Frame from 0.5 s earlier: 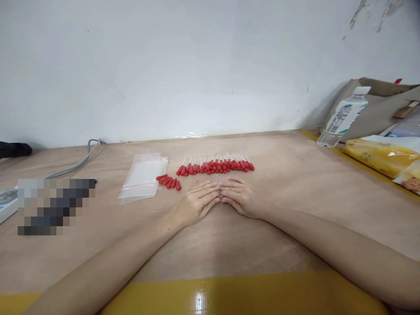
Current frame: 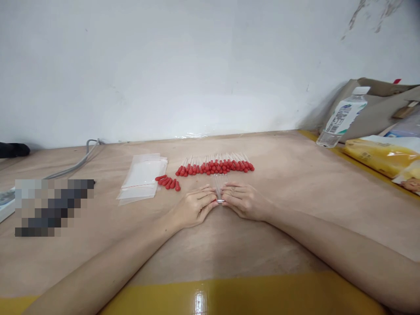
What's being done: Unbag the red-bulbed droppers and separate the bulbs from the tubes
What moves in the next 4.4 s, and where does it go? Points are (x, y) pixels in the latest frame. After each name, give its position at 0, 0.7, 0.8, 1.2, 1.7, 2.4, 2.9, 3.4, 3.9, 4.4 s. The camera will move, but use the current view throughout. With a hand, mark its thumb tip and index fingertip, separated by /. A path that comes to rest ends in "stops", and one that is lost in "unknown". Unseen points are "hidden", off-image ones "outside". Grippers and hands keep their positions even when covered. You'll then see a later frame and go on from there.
red rubber bulb: (214, 202) (197, 193) (191, 178) (160, 170) (159, 176) hidden hidden hidden hidden hidden
clear glass dropper tube: (222, 201) (232, 182) (232, 177) (230, 177) (230, 187) hidden hidden hidden hidden hidden
red rubber bulb: hidden hidden hidden (178, 171) (178, 171) (179, 171) (175, 171) (201, 187) (209, 198) (212, 200)
clear glass dropper tube: hidden hidden hidden (184, 161) (184, 161) (185, 160) (184, 160) (218, 185) (221, 197) (220, 200)
left hand: (216, 205)/(221, 202) (199, 192)/(202, 190) (189, 179)/(192, 178) (164, 170)/(161, 166) (171, 176)/(165, 174) (181, 166)/(175, 169) (173, 166)/(172, 169) (197, 188)/(195, 185) (215, 202)/(218, 191) (214, 204)/(220, 201)
right hand: (225, 204)/(223, 204) (237, 185)/(232, 181) (239, 181)/(233, 175) (239, 181)/(235, 183) (228, 195)/(229, 185) (236, 180)/(230, 175) (236, 179)/(231, 173) (230, 193)/(226, 171) (225, 198)/(219, 195) (223, 203)/(217, 203)

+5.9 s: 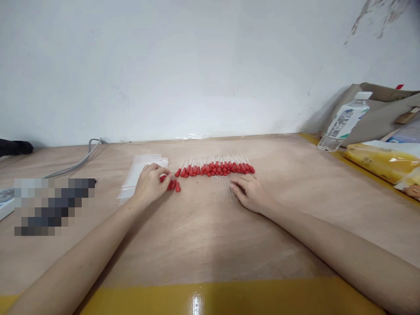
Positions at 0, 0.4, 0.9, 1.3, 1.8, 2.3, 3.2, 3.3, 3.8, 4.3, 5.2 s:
red rubber bulb: (178, 172) (177, 172) (177, 161) (197, 186) (198, 189) (207, 197) (211, 204) (212, 205) (195, 198) (156, 168) hidden
clear glass dropper tube: (184, 162) (184, 162) (190, 153) (215, 183) (217, 188) (220, 196) (219, 203) (220, 204) (238, 175) (236, 176) hidden
left hand: (171, 175)/(170, 176) (179, 172)/(173, 173) (176, 165)/(175, 163) (197, 188)/(200, 185) (199, 191)/(201, 187) (211, 201)/(213, 192) (214, 207)/(218, 204) (214, 208)/(218, 205) (197, 195)/(199, 192) (164, 167)/(163, 167) (187, 170)/(180, 173)
right hand: (233, 186)/(230, 183) (237, 180)/(232, 178) (239, 179)/(233, 176) (237, 180)/(232, 176) (240, 176)/(233, 174) (223, 198)/(218, 196) (226, 206)/(222, 207) (227, 206)/(223, 207) (245, 180)/(240, 180) (244, 180)/(240, 179) (236, 183)/(234, 179)

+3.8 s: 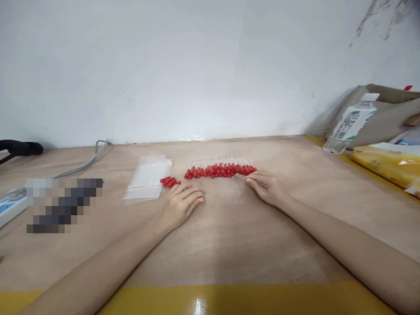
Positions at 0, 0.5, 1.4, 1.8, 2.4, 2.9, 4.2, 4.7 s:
red rubber bulb: (199, 199) (161, 168) hidden hidden hidden hidden hidden hidden
red rubber bulb: (187, 175) (187, 175) (187, 173) (183, 168) (212, 193) (214, 199) (216, 206) (214, 207)
clear glass dropper tube: hidden (191, 163) (193, 162) (193, 160) (226, 193) (224, 198) (223, 204) (223, 207)
left hand: (200, 196)/(202, 193) (168, 168)/(167, 168) (191, 171)/(183, 174) (182, 170)/(179, 171) (210, 195)/(211, 193) (218, 201)/(222, 197) (217, 207)/(221, 209) (215, 209)/(222, 209)
right hand: (248, 182)/(243, 182) (247, 182)/(244, 181) (239, 185)/(238, 181) (248, 177)/(244, 173) (232, 196)/(228, 192) (226, 202)/(222, 196) (228, 209)/(224, 207) (231, 210)/(225, 206)

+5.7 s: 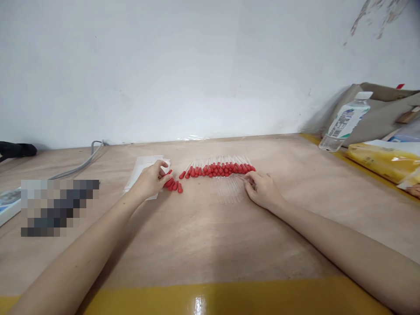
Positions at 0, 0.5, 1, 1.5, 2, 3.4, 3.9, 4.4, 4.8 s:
red rubber bulb: (182, 175) (182, 175) (182, 174) (176, 167) (201, 193) (212, 202) (211, 204) (194, 186) (159, 168)
clear glass dropper tube: (189, 165) (189, 165) (188, 165) (182, 157) (219, 191) (220, 202) (219, 204) (239, 176) (238, 177)
left hand: (171, 175)/(169, 168) (172, 174)/(168, 175) (184, 174)/(179, 176) (178, 168)/(173, 173) (202, 196)/(199, 196) (213, 203)/(217, 201) (212, 206)/(216, 205) (193, 187)/(196, 183) (160, 170)/(156, 162)
right hand: (247, 182)/(245, 180) (238, 187)/(238, 184) (244, 180)/(238, 181) (243, 179)/(238, 179) (234, 194)/(229, 178) (223, 204)/(217, 203) (227, 207)/(221, 204) (247, 180)/(243, 176) (246, 182)/(243, 182)

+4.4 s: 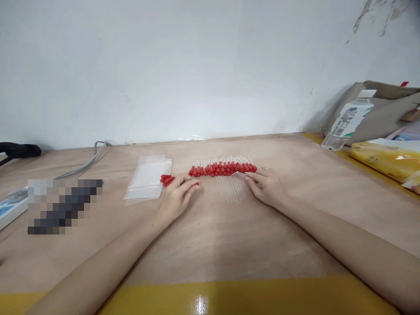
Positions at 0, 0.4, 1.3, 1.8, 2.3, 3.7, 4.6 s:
red rubber bulb: (196, 185) (162, 167) (164, 177) hidden hidden hidden hidden
red rubber bulb: (190, 174) (190, 174) (190, 174) (190, 174) (199, 181) (215, 202) (214, 205)
clear glass dropper tube: hidden (194, 163) (194, 163) (195, 164) (215, 172) (222, 202) (222, 205)
left hand: (195, 187)/(199, 182) (162, 169)/(159, 162) (174, 173)/(174, 170) (194, 169)/(188, 173) (196, 185)/(194, 185) (219, 205)/(223, 200) (215, 208)/(218, 208)
right hand: (250, 179)/(245, 175) (248, 182)/(245, 181) (244, 180)/(241, 176) (246, 177)/(243, 175) (242, 185)/(241, 168) (225, 204)/(221, 203) (229, 208)/(222, 205)

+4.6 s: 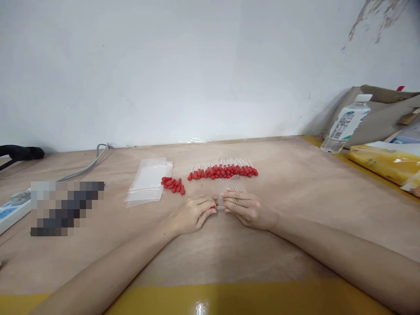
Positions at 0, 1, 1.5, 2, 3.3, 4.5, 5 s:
red rubber bulb: (213, 207) (162, 171) (163, 177) hidden hidden hidden hidden
clear glass dropper tube: (222, 207) (243, 177) (243, 179) hidden hidden hidden hidden
red rubber bulb: (190, 177) (190, 177) (190, 177) (190, 176) (213, 198) (216, 206) (214, 207)
clear glass dropper tube: (194, 166) (194, 166) (194, 166) (194, 166) (226, 197) (223, 205) (225, 207)
left hand: (214, 211)/(218, 210) (163, 174)/(164, 168) (169, 176)/(165, 177) (188, 178)/(185, 177) (207, 201)/(212, 196) (218, 207)/(221, 207) (214, 210)/(217, 208)
right hand: (229, 211)/(221, 208) (253, 183)/(249, 179) (250, 184)/(247, 184) (248, 182)/(247, 187) (230, 199)/(226, 194) (228, 208)/(223, 208) (236, 209)/(228, 208)

